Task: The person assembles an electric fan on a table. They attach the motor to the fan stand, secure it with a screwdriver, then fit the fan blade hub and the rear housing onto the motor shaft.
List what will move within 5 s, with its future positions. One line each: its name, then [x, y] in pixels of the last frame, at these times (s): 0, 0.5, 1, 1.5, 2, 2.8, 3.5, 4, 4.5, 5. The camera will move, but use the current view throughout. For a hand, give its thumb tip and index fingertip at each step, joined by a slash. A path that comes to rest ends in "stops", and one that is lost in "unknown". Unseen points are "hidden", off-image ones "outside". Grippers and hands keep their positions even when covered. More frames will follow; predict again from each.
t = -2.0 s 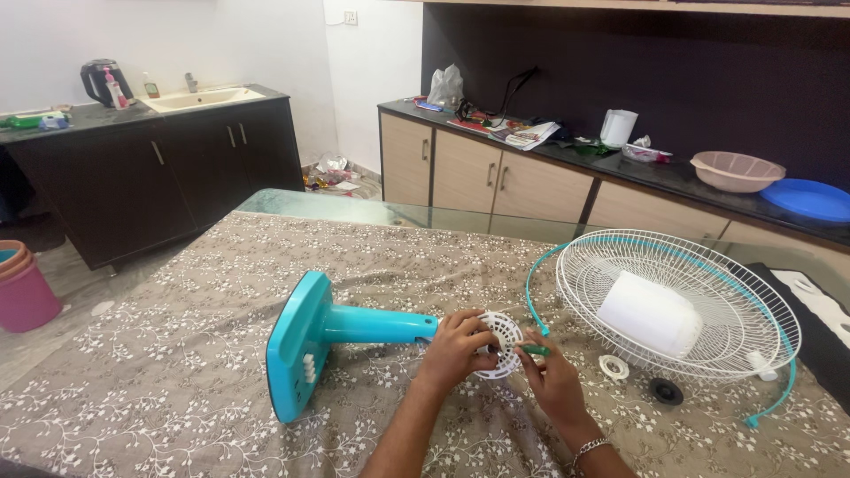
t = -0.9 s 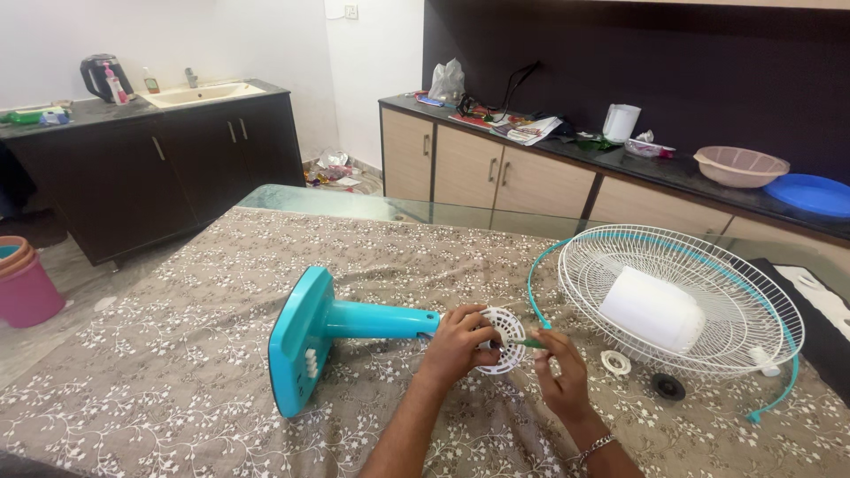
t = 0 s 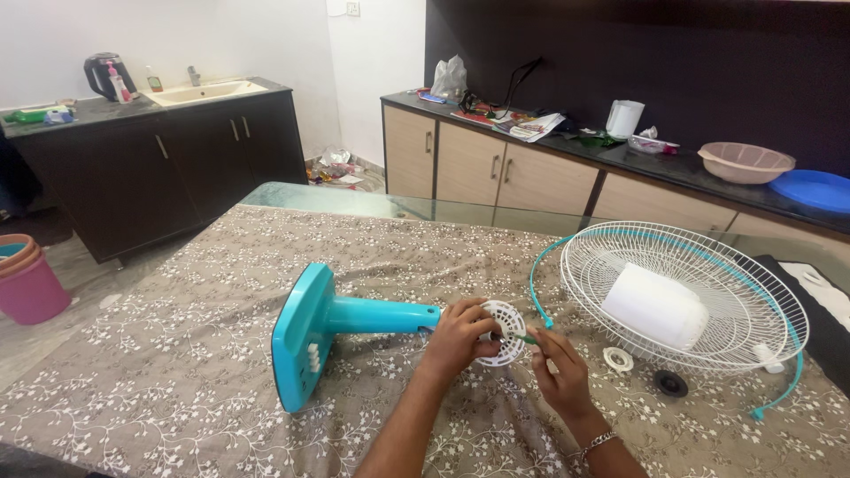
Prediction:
right hand: [534, 350]/[532, 330] [528, 353]/[529, 335] [523, 355]/[527, 338] [518, 354]/[515, 338] [522, 344]/[524, 325] [525, 342]/[521, 330] [520, 347]/[524, 320] [515, 344]/[516, 326] [513, 339]/[513, 318] [513, 336]/[518, 314]

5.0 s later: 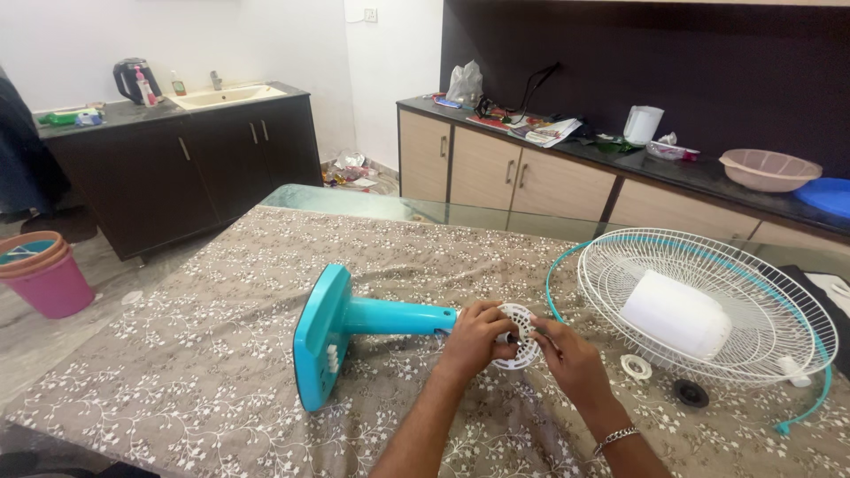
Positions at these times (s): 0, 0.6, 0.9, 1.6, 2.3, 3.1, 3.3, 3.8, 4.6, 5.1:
green screwdriver: [538, 333] [541, 336] [550, 332] [566, 351] [578, 361] [573, 376] stops
white plastic motor housing: [675, 315] [675, 315] [675, 315] [675, 315] [675, 315] [672, 315] [664, 310] [650, 279] [530, 308] [534, 318]
left hand: [512, 353]/[514, 331] [513, 349]/[513, 329] [515, 350]/[513, 331] [511, 376]/[509, 326] [470, 350]/[466, 348] [407, 314]/[416, 315] [405, 306]/[410, 307] [416, 322]/[412, 328] [505, 330]/[500, 325] [478, 312]/[492, 343]
right hand: [534, 340]/[539, 319] [531, 342]/[539, 326] [540, 334]/[554, 316] [557, 353]/[554, 337] [564, 355]/[568, 354] [656, 340]/[692, 283] [658, 346]/[674, 282] [651, 297]/[680, 266] [611, 336]/[574, 309] [547, 370]/[587, 296]

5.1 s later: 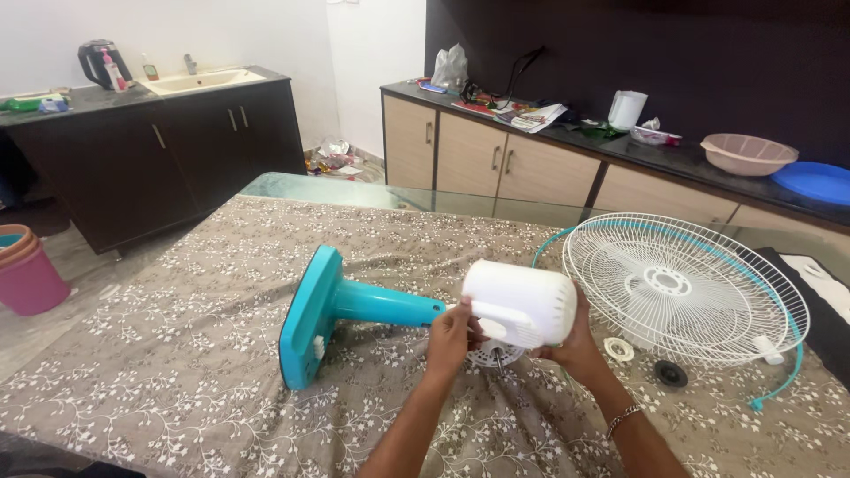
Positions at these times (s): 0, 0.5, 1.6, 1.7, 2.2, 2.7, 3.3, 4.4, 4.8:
turquoise fan stand with motor: [376, 304] [376, 304] [376, 304] [376, 304] [376, 304] [376, 304] [379, 304] [365, 278] [359, 283]
white plastic motor housing: [519, 303] [523, 289] [588, 295] [578, 310] [562, 317] [572, 309] [562, 315] [560, 310] [563, 324]
left hand: [464, 297]/[478, 328] [505, 323]/[497, 319] [563, 363]/[602, 344] [573, 443]/[643, 422] outside [422, 272]/[402, 259] [415, 299]/[417, 309] [405, 277]/[413, 272] [394, 291]/[399, 281]
right hand: [533, 353]/[572, 280] [581, 316]/[569, 295] [628, 302]/[574, 293] [630, 306]/[578, 296] [611, 306]/[580, 295] [603, 306]/[611, 299] [580, 314]/[603, 300] [597, 302]/[592, 297] [590, 313]/[598, 312]

